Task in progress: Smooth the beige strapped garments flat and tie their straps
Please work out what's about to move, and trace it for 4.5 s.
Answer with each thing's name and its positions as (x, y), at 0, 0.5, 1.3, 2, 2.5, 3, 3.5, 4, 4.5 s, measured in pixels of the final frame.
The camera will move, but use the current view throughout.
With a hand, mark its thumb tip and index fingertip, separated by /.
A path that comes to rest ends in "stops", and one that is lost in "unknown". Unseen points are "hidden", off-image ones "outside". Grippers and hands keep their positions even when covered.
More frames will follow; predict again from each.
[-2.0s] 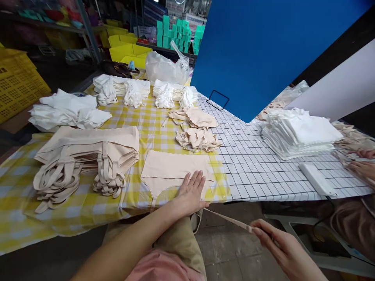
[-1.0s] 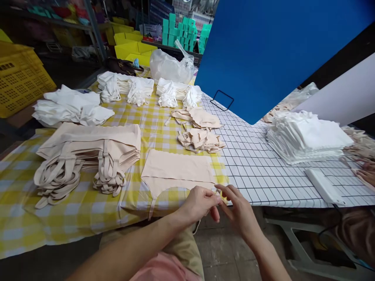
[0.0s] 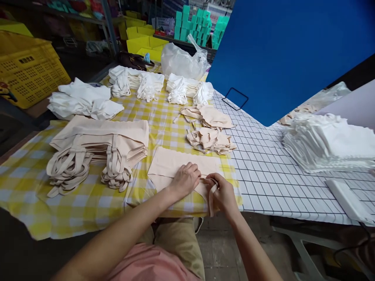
left hand: (199, 176)/(198, 178) (200, 176)/(198, 177) (199, 178)/(198, 177) (196, 183)/(200, 182) (176, 181)/(184, 172) (165, 197)/(167, 175) (166, 197)/(168, 175) (163, 196)/(168, 175) (177, 185)/(180, 191)
right hand: (209, 180)/(207, 181) (208, 177)/(204, 180) (208, 176)/(202, 178) (219, 195)/(211, 191) (213, 232)/(211, 225) (151, 223)/(149, 233) (196, 223)/(192, 217) (199, 183)/(195, 179) (177, 189)/(182, 201)

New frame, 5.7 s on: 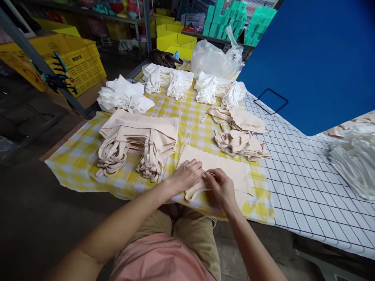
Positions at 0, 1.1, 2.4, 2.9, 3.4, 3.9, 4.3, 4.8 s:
beige strapped camisole top: (214, 166) (216, 166) (215, 171) (218, 171) (217, 170) (220, 171) (220, 171) (278, 138)
left hand: (199, 177)/(201, 175) (200, 170)/(198, 172) (187, 174)/(199, 175) (186, 171)/(196, 172) (203, 168)/(206, 156) (187, 153)/(183, 149) (187, 153)/(185, 155) (202, 131)/(192, 133)
right hand: (206, 172)/(205, 174) (203, 168)/(200, 170) (200, 202)/(206, 213) (196, 232)/(189, 222) (223, 174)/(223, 162) (246, 170)/(247, 172) (243, 170)/(247, 173) (300, 163)/(295, 159)

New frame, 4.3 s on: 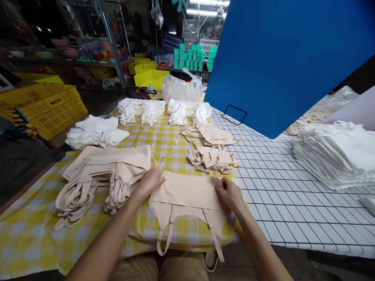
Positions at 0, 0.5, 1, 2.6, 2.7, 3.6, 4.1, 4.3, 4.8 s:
beige strapped camisole top: (189, 194) (200, 163) (191, 218) (66, 228) (34, 202) (111, 159) (103, 161) stops
beige strapped camisole top: hidden hidden hidden hidden hidden hidden (205, 157) (205, 157) (195, 180)
left hand: (162, 179)/(159, 181) (160, 159)/(149, 163) (142, 222)/(162, 216) outside outside (86, 147)/(85, 152) (109, 162)/(110, 153) (157, 187)/(162, 176) (180, 191)/(173, 179)
right hand: (218, 186)/(222, 188) (248, 174)/(244, 171) (236, 239)/(227, 236) unknown

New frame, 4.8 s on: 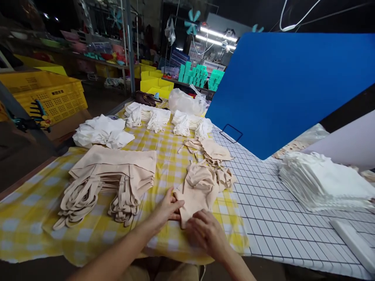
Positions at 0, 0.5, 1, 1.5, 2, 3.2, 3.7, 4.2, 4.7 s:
beige strapped camisole top: (199, 190) (198, 193) (200, 187) (164, 178) (190, 192) (203, 201) (195, 215) (194, 211) (176, 208)
left hand: (185, 199)/(175, 187) (188, 205)/(189, 195) (190, 163)/(191, 165) (169, 159)/(169, 159) (203, 164)/(202, 163) (149, 175)/(158, 175) (166, 186)/(173, 187) (165, 188)/(172, 180) unknown
right hand: (191, 225)/(187, 226) (203, 203)/(200, 200) (221, 182)/(225, 189) (228, 169)/(231, 177) (210, 199)/(202, 178) (232, 194)/(232, 194) (218, 211)/(224, 215) (218, 207)/(216, 200) (187, 226)/(186, 208)

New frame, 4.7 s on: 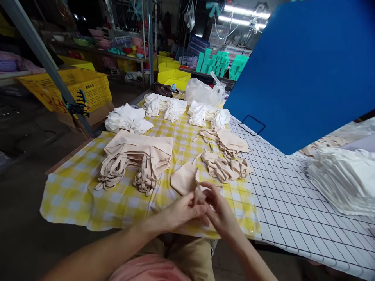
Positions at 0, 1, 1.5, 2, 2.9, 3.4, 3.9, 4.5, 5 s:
beige strapped camisole top: (190, 184) (169, 206) (200, 197) (202, 173) (196, 174) (213, 182) (206, 197) (204, 185) (203, 185)
right hand: (200, 199)/(200, 186) (234, 222)/(226, 207) (223, 185)/(227, 188) (233, 169)/(239, 175) (213, 157)/(218, 163) (256, 171)/(250, 171) (236, 184)/(240, 190) (230, 179)/(231, 173) (235, 189)/(235, 179)

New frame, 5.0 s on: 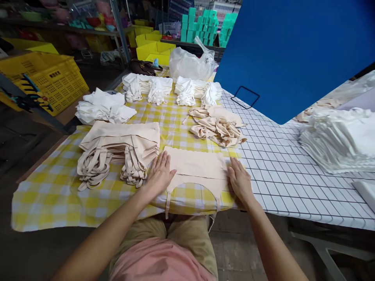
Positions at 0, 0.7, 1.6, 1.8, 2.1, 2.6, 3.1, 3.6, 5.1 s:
beige strapped camisole top: (196, 168) (197, 167) (196, 167) (194, 166) (200, 159) (196, 186) (199, 186) (200, 158) (192, 161)
left hand: (174, 168)/(170, 155) (172, 168)/(174, 158) (169, 154)/(164, 150) (170, 155)/(167, 154) (175, 144)/(174, 143) (155, 188)/(164, 193) (155, 181)/(169, 180) (179, 159)/(180, 144) (228, 208)/(233, 191)
right hand: (229, 167)/(228, 156) (226, 170)/(225, 160) (219, 159)/(222, 161) (218, 163)/(221, 163) (223, 152)/(224, 152) (232, 200)/(226, 201) (239, 193)/(233, 193) (220, 158)/(221, 153) (261, 237)/(249, 234)

